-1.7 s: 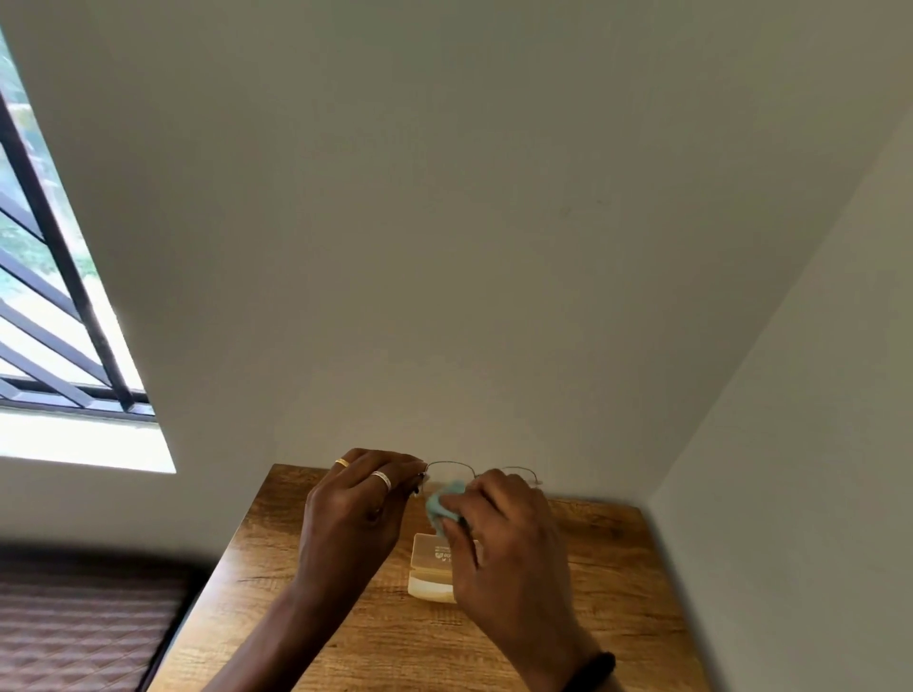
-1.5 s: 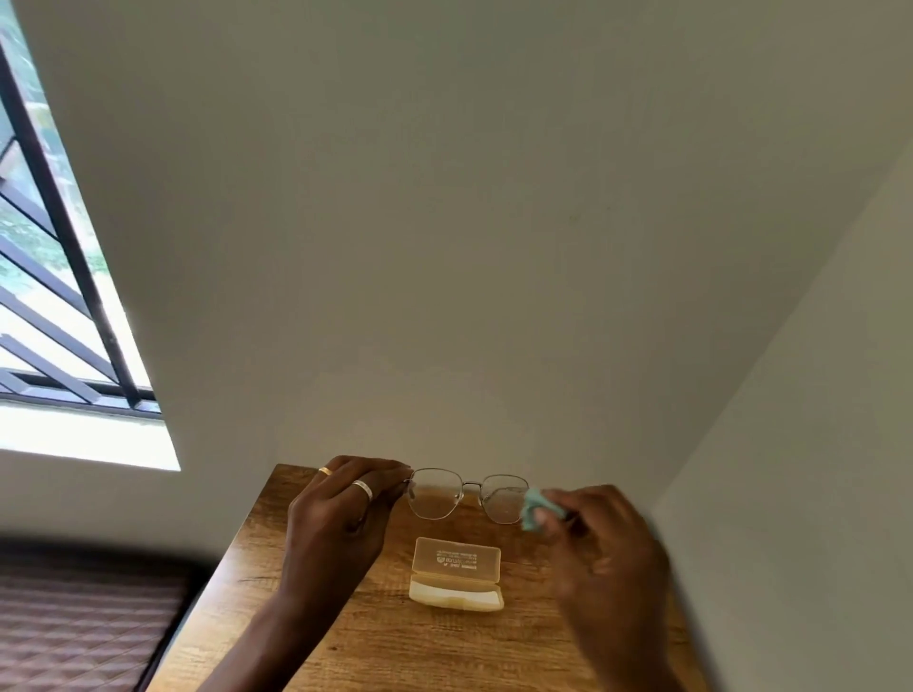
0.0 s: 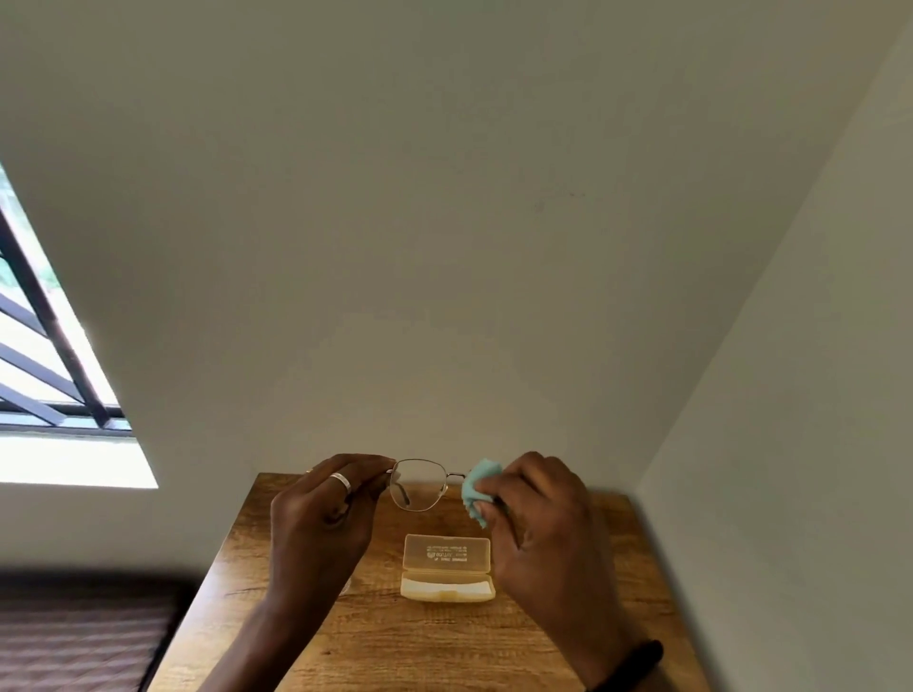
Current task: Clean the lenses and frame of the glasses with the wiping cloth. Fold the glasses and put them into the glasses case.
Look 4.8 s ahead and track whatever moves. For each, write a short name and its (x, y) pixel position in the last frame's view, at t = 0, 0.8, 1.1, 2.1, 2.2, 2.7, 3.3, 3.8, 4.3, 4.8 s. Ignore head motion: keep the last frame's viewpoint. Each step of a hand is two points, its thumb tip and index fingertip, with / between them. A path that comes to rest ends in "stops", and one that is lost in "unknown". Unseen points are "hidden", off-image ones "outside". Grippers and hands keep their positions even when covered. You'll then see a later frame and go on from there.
thin metal-framed glasses: (454, 485) (453, 489) (448, 487) (377, 501) (376, 497) (419, 475) (511, 486) (512, 490) (524, 483) (522, 485)
light blue wiping cloth: (479, 489) (498, 488) (469, 492) (326, 636) stops
left hand: (382, 484)/(387, 466) (381, 491)/(388, 475) (379, 485)/(386, 469) (303, 500)/(303, 487) (301, 496)/(302, 485) (349, 471)/(349, 458) (441, 473)/(445, 453) (445, 488)/(450, 467) (461, 497)/(457, 477) (444, 491)/(451, 471)
right hand: (480, 510)/(482, 492) (501, 500)/(500, 484) (466, 515)/(467, 495) (327, 634)/(326, 615) (328, 641)/(325, 621) (504, 533)/(502, 523) (572, 504)/(564, 486) (580, 492)/(573, 482) (589, 482)/(587, 469) (593, 481)/(580, 470)

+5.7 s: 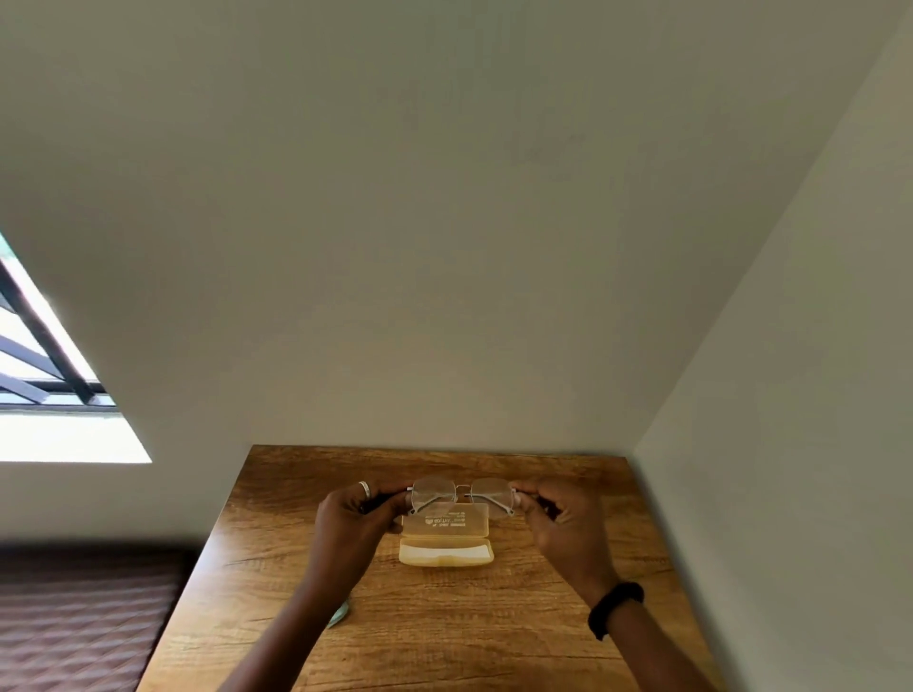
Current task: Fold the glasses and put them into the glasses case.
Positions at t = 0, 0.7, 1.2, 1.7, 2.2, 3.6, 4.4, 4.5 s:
thin metal-framed glasses: (462, 495) (454, 532) (456, 530) (461, 551) stops
translucent yellow glasses case: (445, 537) (449, 525) (454, 526) (461, 538) stops
left hand: (409, 500)/(412, 487) (417, 523)/(417, 514) (418, 525)/(419, 519) (423, 548)/(423, 546) (425, 548)/(428, 546) (434, 588)/(427, 548) (435, 586)/(424, 538) (434, 588)/(422, 538)
right hand: (516, 498)/(510, 485) (496, 536)/(491, 531) (499, 533)/(494, 526) (503, 551)/(498, 545) (510, 559)/(504, 552) (516, 560)/(506, 556) (512, 550)/(509, 547) (514, 548)/(510, 544)

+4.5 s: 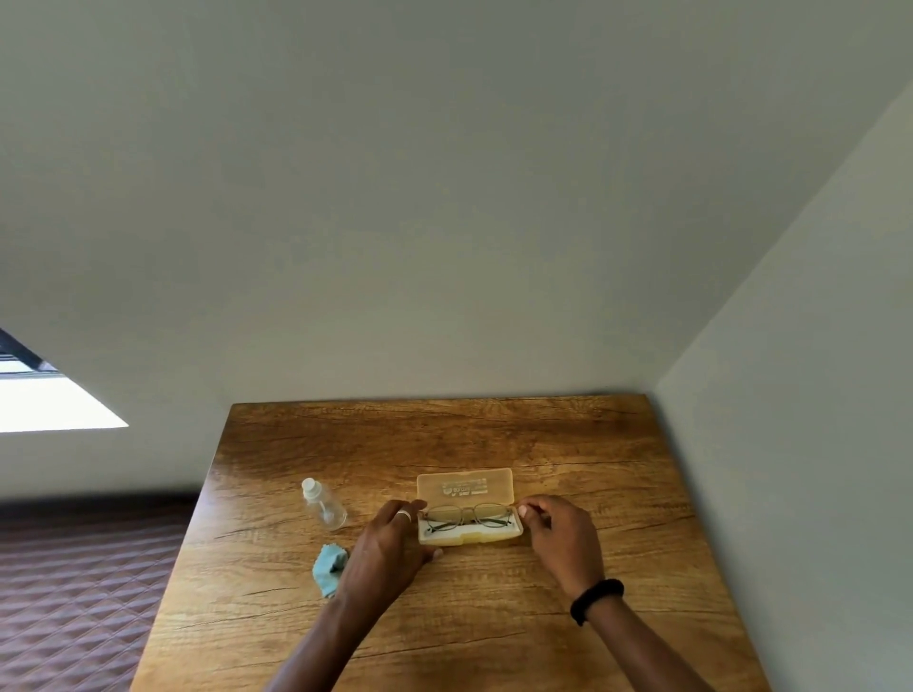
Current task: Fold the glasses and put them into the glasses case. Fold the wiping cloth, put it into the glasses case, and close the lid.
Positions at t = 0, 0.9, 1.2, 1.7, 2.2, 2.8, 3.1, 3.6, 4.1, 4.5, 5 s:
light blue wiping cloth: (328, 568) (317, 570) (316, 571) (328, 555) (377, 559) (413, 612) (402, 599) (429, 592) (437, 615) outside outside
left hand: (439, 555)/(424, 502) (304, 572)/(303, 559) (307, 567)/(311, 557) (342, 553)/(346, 527) (373, 533)/(387, 537) (412, 554)/(418, 577) (368, 558)/(383, 561) (383, 572)/(388, 544) (406, 599)/(407, 594) (354, 671)/(362, 656) outside
right hand: (524, 508)/(520, 503) (327, 539)/(326, 530) (322, 556)/(324, 549) (354, 545)/(346, 546) (410, 522)/(403, 515) (444, 560)/(435, 562) (467, 554)/(460, 553) (497, 526)/(490, 525) (509, 528)/(506, 528) (518, 598)/(524, 591) outside

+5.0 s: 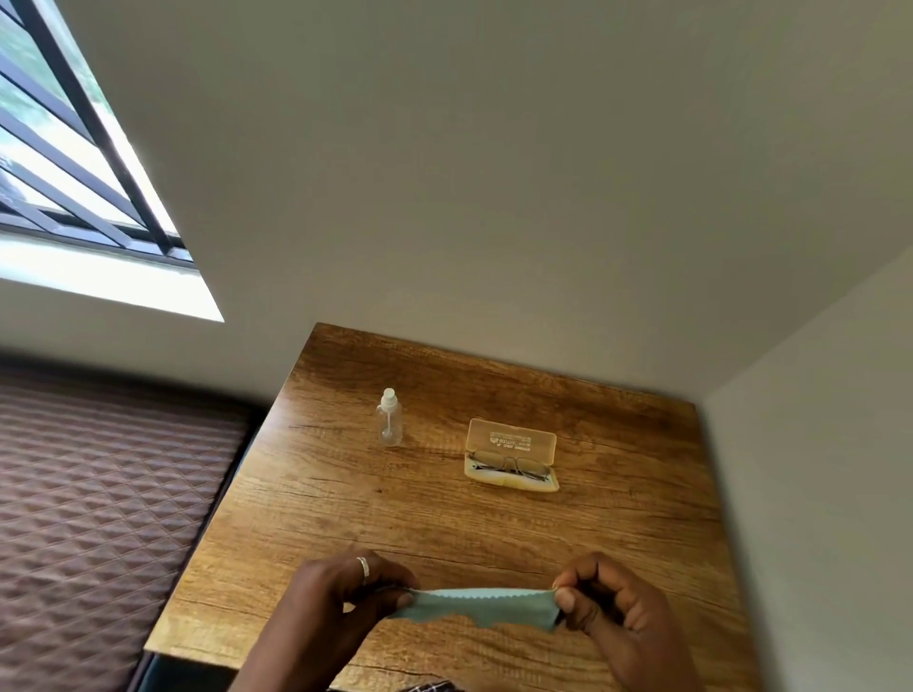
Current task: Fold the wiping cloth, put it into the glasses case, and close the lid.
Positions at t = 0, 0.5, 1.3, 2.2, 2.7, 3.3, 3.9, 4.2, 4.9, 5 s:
light blue wiping cloth: (478, 606) (459, 565) (460, 567) (458, 578) (458, 578) (477, 575) (469, 569) (473, 569) (487, 584) (487, 586)
left hand: (401, 599)/(419, 588) (429, 513)/(433, 511) (424, 533)/(426, 530) (409, 611)/(407, 597) (403, 583)/(404, 570) (414, 534)/(406, 533) (408, 527)/(402, 538) (431, 512)/(427, 521) (503, 540)/(502, 537) (504, 546)/(503, 541)
right hand: (555, 602)/(560, 609) (521, 533)/(521, 537) (516, 548)/(515, 542) (512, 612)/(511, 608) (512, 617)/(512, 605) (397, 618)/(410, 601) (405, 596)/(410, 606) (435, 584)/(436, 590) (508, 600)/(511, 609) (510, 602)/(510, 612)

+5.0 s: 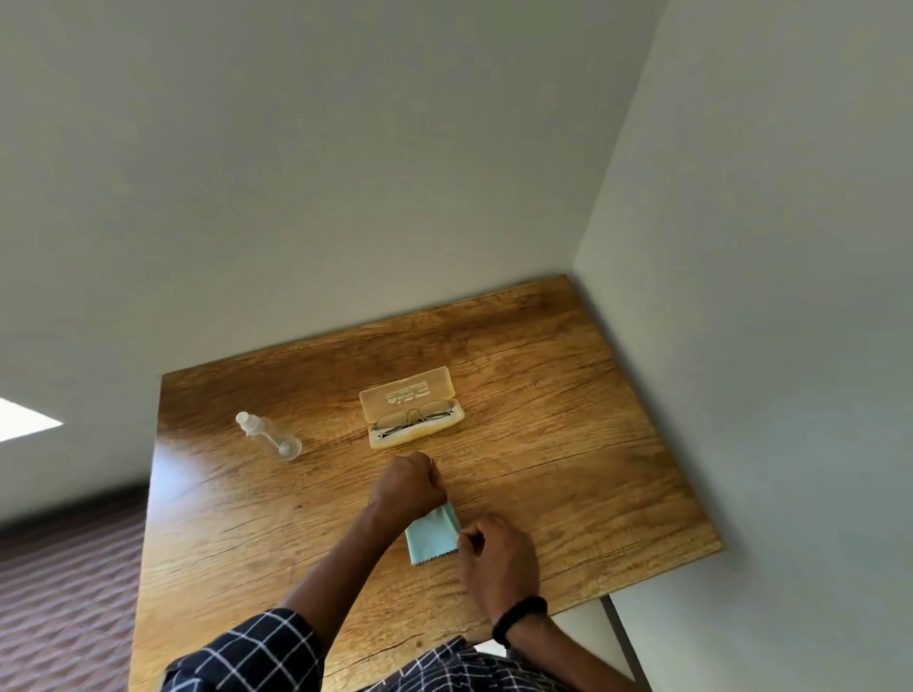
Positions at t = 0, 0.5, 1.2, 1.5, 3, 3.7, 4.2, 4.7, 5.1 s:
light blue wiping cloth: (432, 534) (440, 532) (438, 521) (441, 516) (449, 516) (407, 403) (414, 413) (413, 422) (411, 422)
left hand: (437, 490)/(435, 486) (451, 472)/(438, 479) (406, 503)/(398, 511) (416, 499)/(408, 504) (433, 499)/(418, 499) (388, 397)/(385, 399) (394, 413)/(394, 415) (409, 448)/(395, 431) (404, 468)/(357, 416)
right hand: (456, 537)/(458, 545) (469, 533)/(474, 532) (406, 567)/(422, 550) (424, 550)/(432, 546) (449, 562)/(458, 548) (418, 388)/(421, 392) (431, 418)/(430, 416) stops

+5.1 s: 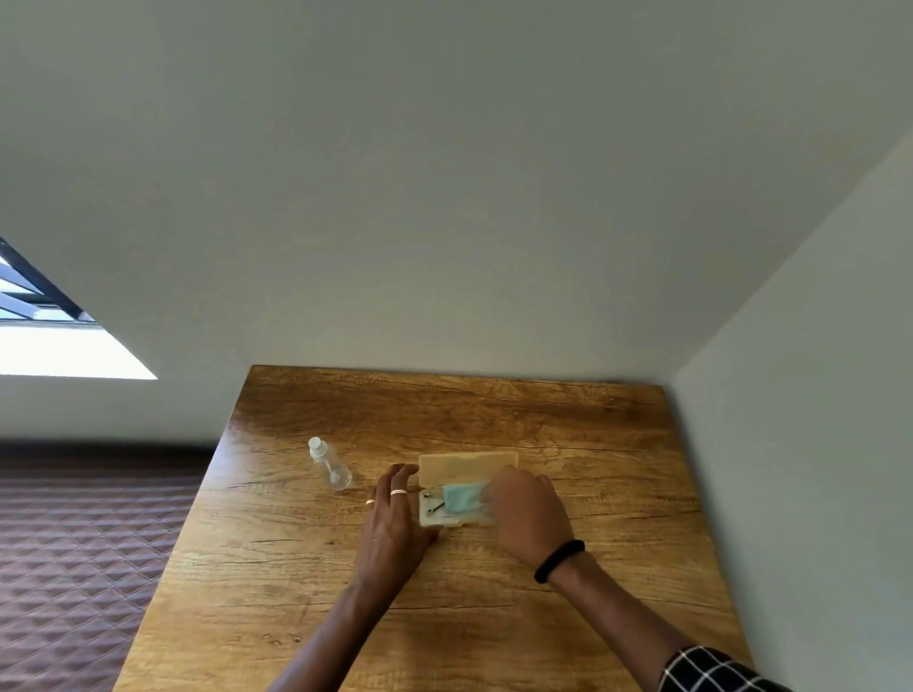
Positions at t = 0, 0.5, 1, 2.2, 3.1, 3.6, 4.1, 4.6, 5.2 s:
small clear spray bottle: (330, 464) (330, 464) (330, 464) (330, 464) (330, 464) (330, 464) (330, 464) (388, 482) (404, 486)
left hand: (444, 545)/(415, 473) (444, 540)/(434, 478) (440, 536)/(438, 478) (445, 537)/(424, 469) (440, 511)/(431, 491) (438, 519)/(431, 492) (379, 519)/(335, 501) (394, 505)/(391, 490) (414, 510)/(408, 496)
right hand: (486, 508)/(484, 504) (489, 514)/(486, 504) (503, 494)/(517, 446) (506, 532)/(510, 463) (514, 504)/(509, 492) (514, 514)/(511, 503) (518, 519)/(519, 501) (518, 517)/(518, 498) (515, 517)/(516, 488)

